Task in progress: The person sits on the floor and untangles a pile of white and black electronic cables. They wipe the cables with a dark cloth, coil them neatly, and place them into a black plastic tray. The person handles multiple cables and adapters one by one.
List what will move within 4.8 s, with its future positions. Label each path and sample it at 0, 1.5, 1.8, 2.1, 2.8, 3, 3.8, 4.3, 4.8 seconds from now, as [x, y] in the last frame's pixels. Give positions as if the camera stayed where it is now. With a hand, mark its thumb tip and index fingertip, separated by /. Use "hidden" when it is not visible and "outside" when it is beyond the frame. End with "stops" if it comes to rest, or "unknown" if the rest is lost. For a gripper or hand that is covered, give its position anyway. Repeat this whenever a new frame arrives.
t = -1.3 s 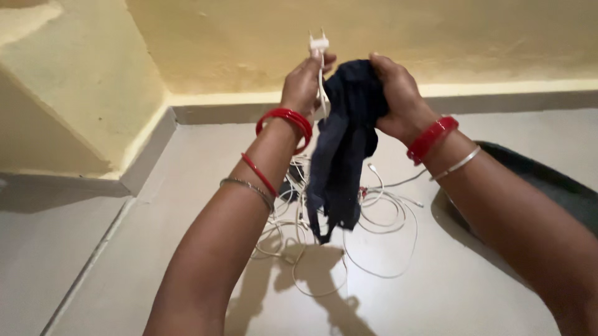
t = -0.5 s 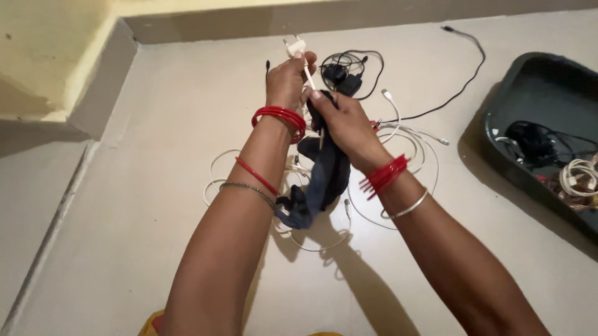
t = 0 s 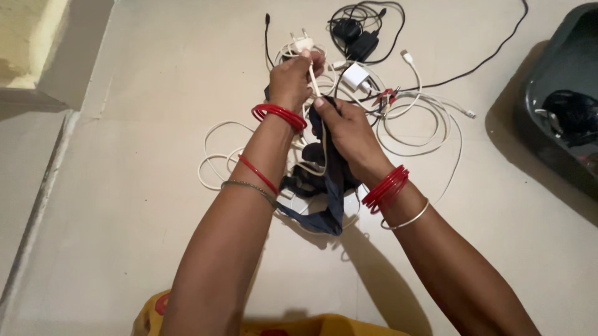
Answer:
white two-pin power cord: [316, 91] [370, 157] [378, 144] [366, 151] [369, 125] [338, 169] [360, 130] [336, 167] [330, 203]
dark navy cloth: [327, 177] [370, 171] [377, 158] [373, 168] [375, 171] [370, 174] [376, 170] [369, 176] [373, 180]
left hand: [308, 52]/[320, 58] [325, 82]/[309, 61] [350, 100]/[350, 114] [355, 104]/[354, 110] [359, 125]/[353, 131] [360, 122]/[355, 124] [344, 124]/[341, 129] [356, 108]/[345, 120] [360, 117]/[349, 123]
right hand: [320, 100]/[314, 119] [365, 110]/[370, 115] [380, 87]/[388, 77] [376, 109]/[368, 92] [384, 112]/[389, 99] [373, 122]/[372, 108] [380, 125]/[388, 109] [369, 124]/[367, 104] [360, 129]/[366, 107]

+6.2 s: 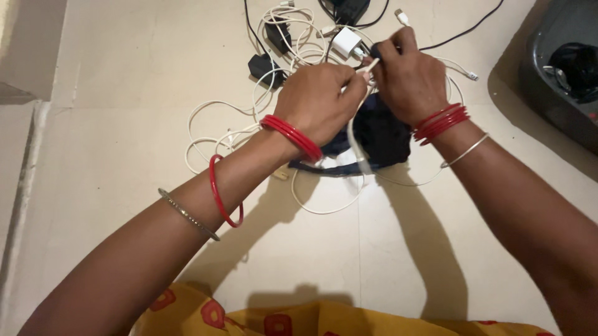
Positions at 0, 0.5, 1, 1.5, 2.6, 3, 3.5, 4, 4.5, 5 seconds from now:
white two-pin power cord: [360, 98] [338, 139] [346, 76] [363, 75] [301, 159] [347, 63] [350, 56] [359, 26] [306, 158] [347, 22]
dark navy cloth: [378, 135] [369, 139] [373, 130] [380, 122] [366, 116] [374, 115] [368, 114] [363, 105] [361, 105] [373, 102]
left hand: [363, 78]/[351, 95] [349, 58]/[344, 96] [344, 52]/[347, 93] [351, 79]/[341, 110] [348, 31]/[346, 68] [331, 80]/[336, 97] [345, 64]/[338, 84] [353, 26]/[359, 50] [357, 17]/[360, 54] [327, 23]/[314, 61]
right hand: [371, 62]/[379, 54] [349, 67]/[361, 59] [365, 60]/[373, 53] [362, 59]/[373, 50] [354, 43]/[364, 41] [366, 49]/[372, 37] [356, 53]/[360, 36] [364, 31]/[365, 6] [366, 28]/outside [357, 32]/[367, 32]

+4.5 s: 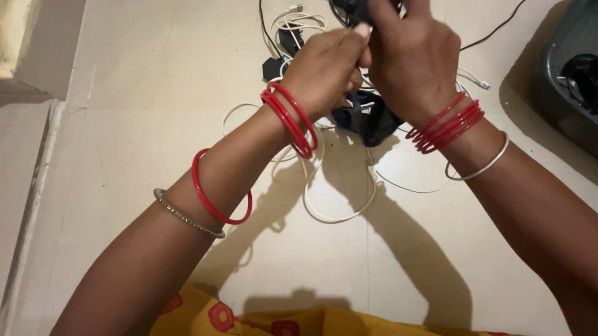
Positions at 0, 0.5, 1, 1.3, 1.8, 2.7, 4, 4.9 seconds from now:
white two-pin power cord: [313, 163] [356, 31] outside [356, 9] [381, 4] [380, 9] [341, 129] [359, 115]
dark navy cloth: [369, 112] [382, 110] [380, 108] [386, 103] [403, 69] [409, 107] [386, 80] [378, 132]
left hand: [366, 26]/[368, 62] [335, 32]/[323, 68] outside/[282, 6] [320, 16]/[278, 23] [314, 28]/[271, 43] [365, 18]/[343, 62] [332, 55]/[340, 64] [371, 52]/[373, 70]
right hand: [375, 37]/[372, 7] [366, 42]/[376, 41] [367, 22]/[372, 23] [391, 2]/outside outside [389, 8]/outside [359, 91]/[344, 78] [380, 13]/[376, 46]

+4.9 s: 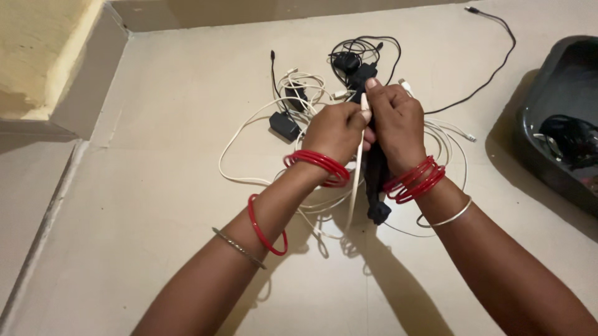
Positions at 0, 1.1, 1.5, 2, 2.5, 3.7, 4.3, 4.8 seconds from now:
white two-pin power cord: [359, 163] [349, 138] [434, 44] hidden hidden outside [432, 44] [449, 9]
dark navy cloth: [377, 177] [390, 164] [408, 177] stops
left hand: [367, 113]/[369, 126] [364, 85]/[369, 83] outside unknown
right hand: [373, 84]/[370, 108] [397, 75]/[387, 90] outside unknown

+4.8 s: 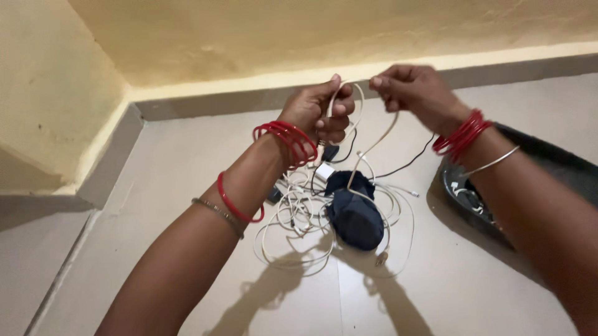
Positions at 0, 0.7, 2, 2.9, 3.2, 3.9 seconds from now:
white two-pin power cord: [360, 112] [331, 123] [314, 132] [350, 103] [332, 86] [331, 109]
left hand: [336, 76]/[342, 96] [319, 69]/[316, 75] [294, 58]/[297, 62] [335, 56]/[337, 88] [300, 46]/[313, 68] [315, 68]/[324, 92]
right hand: [376, 83]/[374, 88] [342, 133]/[345, 130] [336, 156]/[341, 145] [384, 97]/[377, 109] [363, 122]/[365, 114] [356, 163]/[338, 142]

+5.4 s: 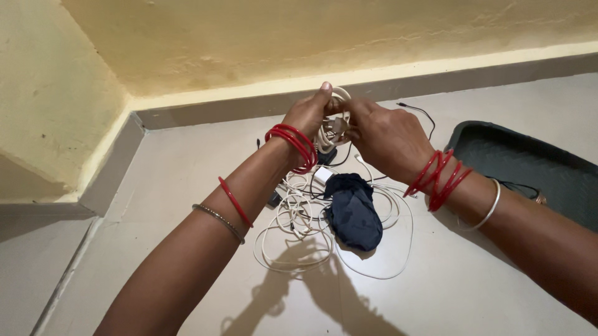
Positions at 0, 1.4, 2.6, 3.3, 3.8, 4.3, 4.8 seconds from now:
white two-pin power cord: [334, 117] [339, 116] [343, 115] [356, 126] [359, 126] stops
left hand: [325, 82]/[343, 105] [326, 82]/[332, 105] [314, 93]/[336, 104] [341, 142]/[354, 138] [345, 141]/[356, 132] [349, 131]/[351, 129] [360, 142]/[358, 137]
right hand: [347, 133]/[341, 99] [334, 173]/[342, 139] [359, 121]/[353, 129] [370, 134]/[366, 137] [369, 135]/[368, 140] [370, 134]/[366, 138] [373, 139]/[371, 141]

